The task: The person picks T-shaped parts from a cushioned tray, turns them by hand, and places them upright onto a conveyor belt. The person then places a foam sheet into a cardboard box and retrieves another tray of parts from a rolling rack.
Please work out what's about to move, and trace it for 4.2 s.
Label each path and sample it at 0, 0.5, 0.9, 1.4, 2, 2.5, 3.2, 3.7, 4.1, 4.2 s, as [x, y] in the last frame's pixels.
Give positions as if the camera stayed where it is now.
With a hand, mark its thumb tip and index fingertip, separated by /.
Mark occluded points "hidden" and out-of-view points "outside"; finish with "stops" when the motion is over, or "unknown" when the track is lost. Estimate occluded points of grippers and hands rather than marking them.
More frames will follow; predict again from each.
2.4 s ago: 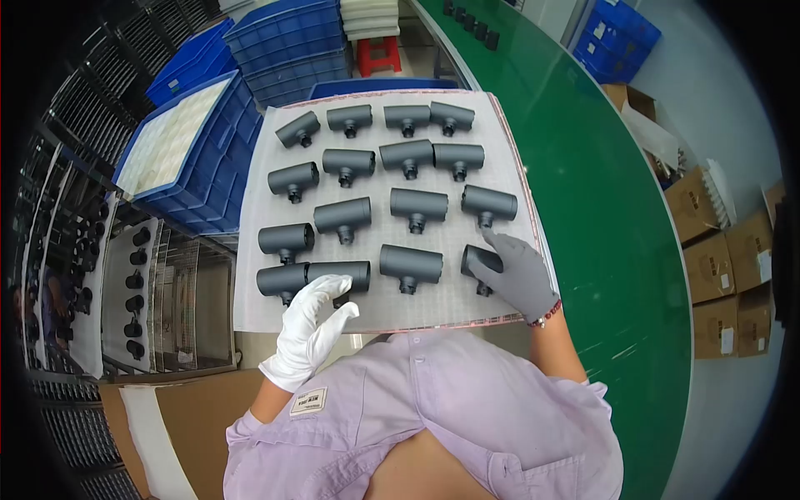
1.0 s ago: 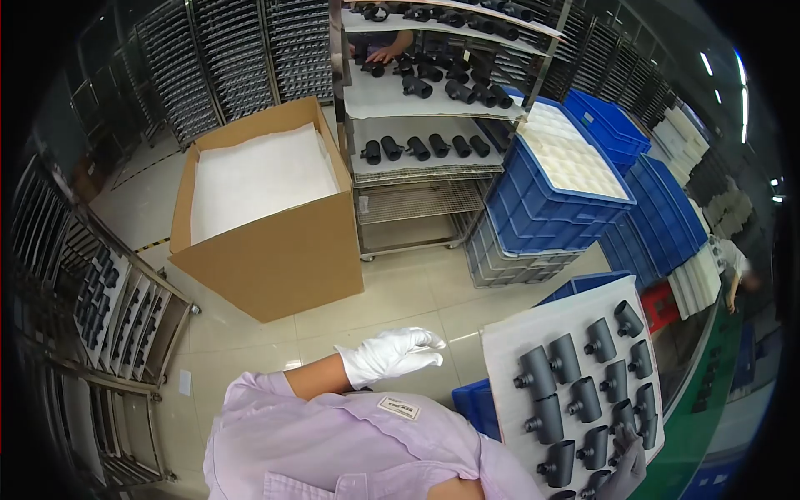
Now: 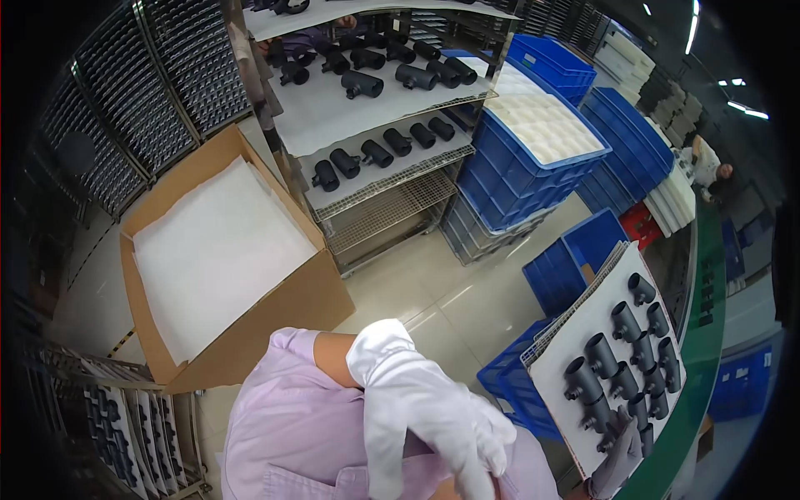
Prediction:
dark gray T-shaped part: [633, 464] [633, 464] [633, 464] [633, 464] [630, 468] [655, 482] [651, 483] [649, 479] [645, 481] [643, 484]
left hand: [372, 497]/outside [447, 373]/[490, 353] [466, 327]/[492, 323] [505, 341]/[517, 337] [615, 472]/[618, 459] [658, 465]/[644, 471] [638, 493]/[658, 456] [634, 491]/[661, 454] [646, 465]/[644, 451] [638, 479]/[643, 456]
right hand: [628, 426]/[623, 418] [631, 429]/[625, 422] [631, 438]/[626, 428] [646, 470]/[644, 469] [620, 468]/[634, 457] [654, 483]/[670, 465] [630, 494]/[657, 467] [642, 480]/[651, 461] [627, 491]/[659, 472] [624, 495]/[660, 472]

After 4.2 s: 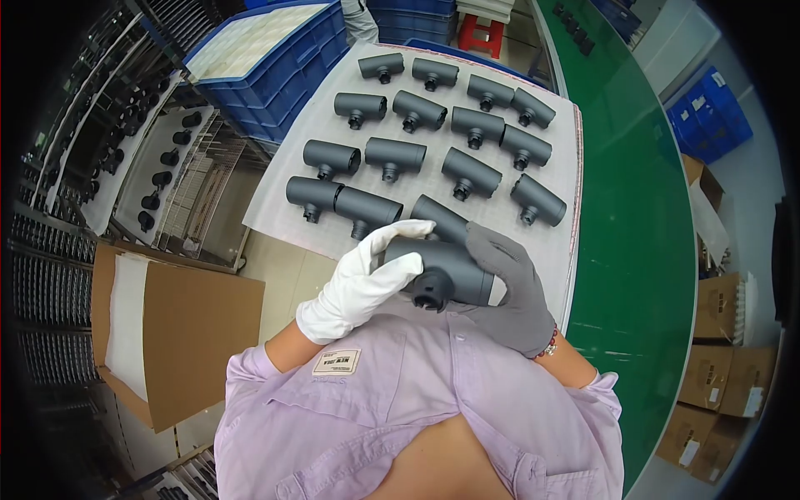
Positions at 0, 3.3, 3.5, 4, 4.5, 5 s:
dark gray T-shaped part: [439, 271] hidden hidden hidden [620, 255] [620, 255]

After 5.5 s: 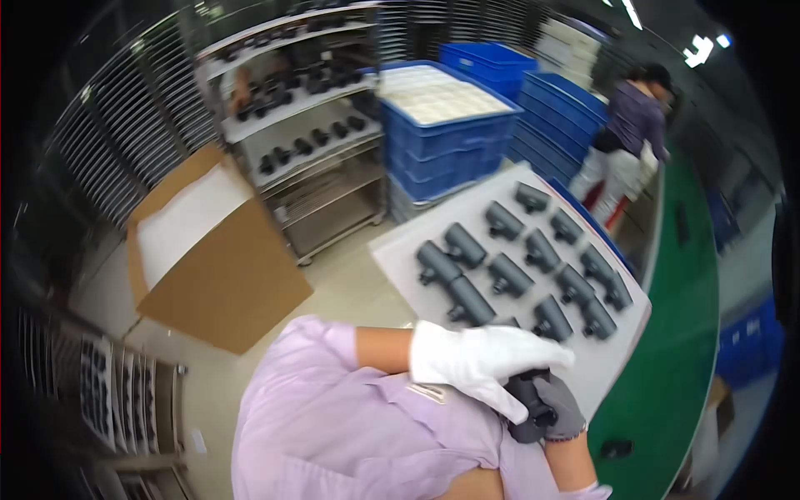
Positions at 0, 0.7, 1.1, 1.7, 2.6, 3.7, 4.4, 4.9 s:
dark gray T-shaped part: [530, 405] [503, 333] [505, 332] [519, 359] hidden [618, 437] stops
dark gray T-shaped part: [506, 327] [506, 327] [506, 327] [506, 327] [506, 327] [513, 344] [530, 363] [575, 402]
left hand: [521, 412]/[562, 356] [491, 325]/[511, 285] [482, 342]/[510, 276] [486, 373]/[518, 289] [480, 362]/[486, 294] [497, 334]/[515, 311] [508, 378]/[548, 313] [531, 352]/[540, 349]
right hand: [536, 386]/[524, 360] [521, 345]/[519, 327] [497, 354]/[538, 318] [505, 379]/[553, 341] [617, 444]/[633, 452] [515, 351]/[556, 323] [513, 387]/[563, 355] [571, 421]/[609, 409]

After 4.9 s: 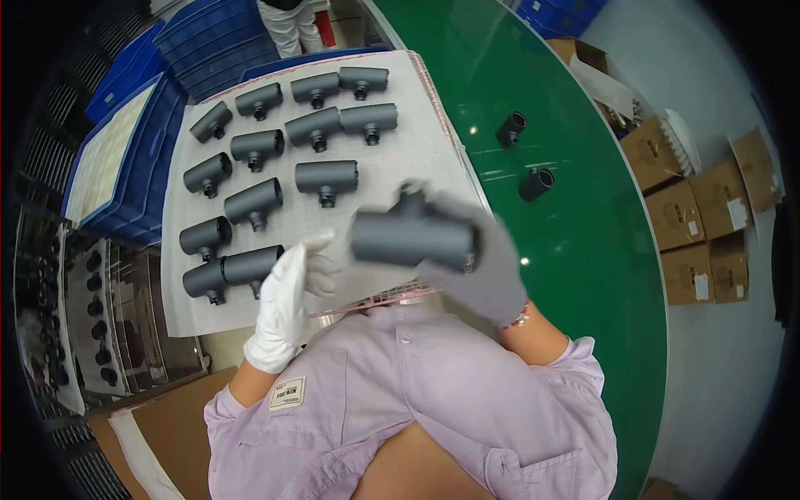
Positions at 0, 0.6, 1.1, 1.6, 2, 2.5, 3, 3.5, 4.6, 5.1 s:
dark gray T-shaped part: [412, 237] [551, 225] [526, 213] stops
dark gray T-shaped part: [326, 177] [326, 177] [310, 184] [260, 285] [283, 291] [283, 287] [302, 297] [607, 204] [509, 213] [509, 213]
dark gray T-shaped part: [252, 266] [252, 266] [252, 266] [252, 266] [252, 266] [252, 266] [252, 266] [252, 266] [237, 270] [232, 361]
left hand: [311, 259]/[322, 237] [285, 297]/[290, 281] [241, 353]/[244, 331] [216, 322]/[227, 293] [263, 341]/[230, 270] [263, 333]/[232, 265] [302, 344]/[204, 272] [306, 307]/[228, 242] [210, 365]/[173, 339] [241, 373]/[208, 321]
right hand: [433, 260]/[458, 197] [544, 213]/[566, 196] [297, 196]/[303, 158] [247, 276]/[247, 234] [283, 304]/[285, 231] [282, 264]/[287, 230] [313, 331]/[312, 229] [604, 214]/[620, 210] [234, 290]/[229, 251] [224, 342]/[220, 332]

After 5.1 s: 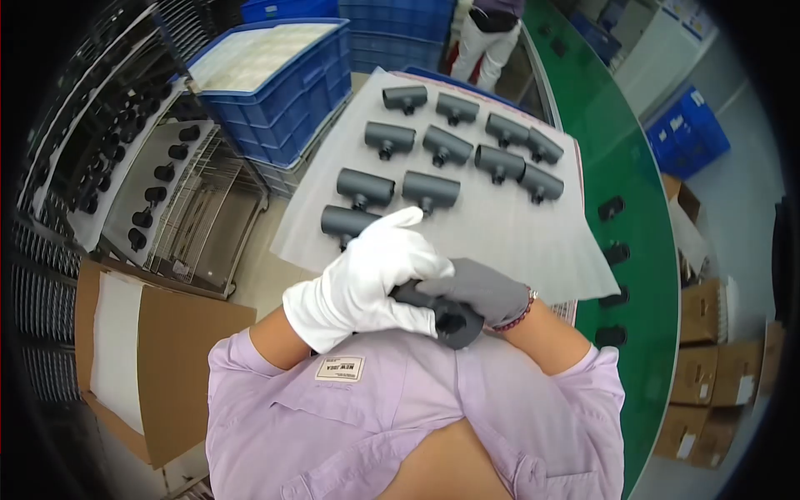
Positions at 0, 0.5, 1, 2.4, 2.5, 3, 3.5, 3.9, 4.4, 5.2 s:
dark gray T-shaped part: [440, 312] [470, 299] [498, 292] [618, 336] stops
dark gray T-shaped part: [430, 191] [430, 191] [430, 191] [430, 191] [430, 191] [439, 212] [458, 294] [491, 285] [621, 300] hidden
left hand: [428, 328]/[443, 266] [471, 348]/[485, 236] [482, 320]/[486, 260] [422, 316]/[393, 248] [402, 318]/[373, 254] [349, 308]/[325, 254] [452, 341]/[457, 240] [486, 300]/[472, 228] [500, 310]/[489, 221] [412, 298]/[402, 263]
right hand: [424, 292]/[404, 281] [502, 302]/[476, 281] [496, 322]/[529, 245] [585, 237]/[601, 215] [490, 210]/[499, 182] [418, 201]/[415, 206] [485, 291]/[473, 270] [495, 310]/[533, 248] [616, 317]/[656, 305] [611, 265]/[628, 245]

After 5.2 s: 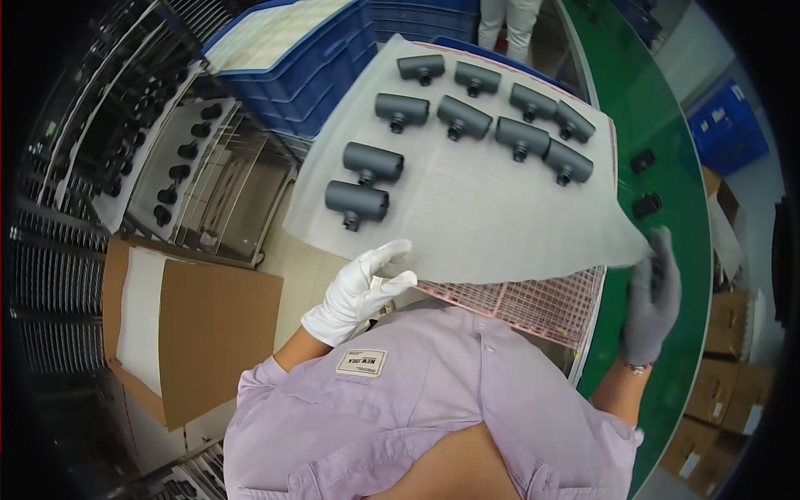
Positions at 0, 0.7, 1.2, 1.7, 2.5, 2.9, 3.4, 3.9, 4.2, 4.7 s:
dark gray T-shaped part: [356, 201] [340, 212] [465, 264] [518, 290] [619, 383] stops
dark gray T-shaped part: [372, 162] [372, 162] [372, 162] [372, 162] [372, 162] [372, 162] [342, 166] [415, 230] [436, 243] [422, 245]
left hand: [406, 282]/[400, 244] [300, 261]/[306, 240] [421, 297]/[427, 217] [483, 322]/[492, 222] [476, 312]/[489, 272] [392, 289]/[386, 252] [347, 262]/[354, 243] [384, 256]/[381, 187] [402, 232]/[421, 206] [382, 225]/[414, 243]
right hand: [634, 268]/[656, 245] [316, 188]/[341, 153] [467, 274]/[494, 216] [519, 317]/[553, 256] [643, 371]/[662, 379] [383, 187]/[378, 137] [317, 134]/[336, 133] [423, 236]/[443, 188] [447, 249]/[473, 195] [469, 198]/[458, 183]

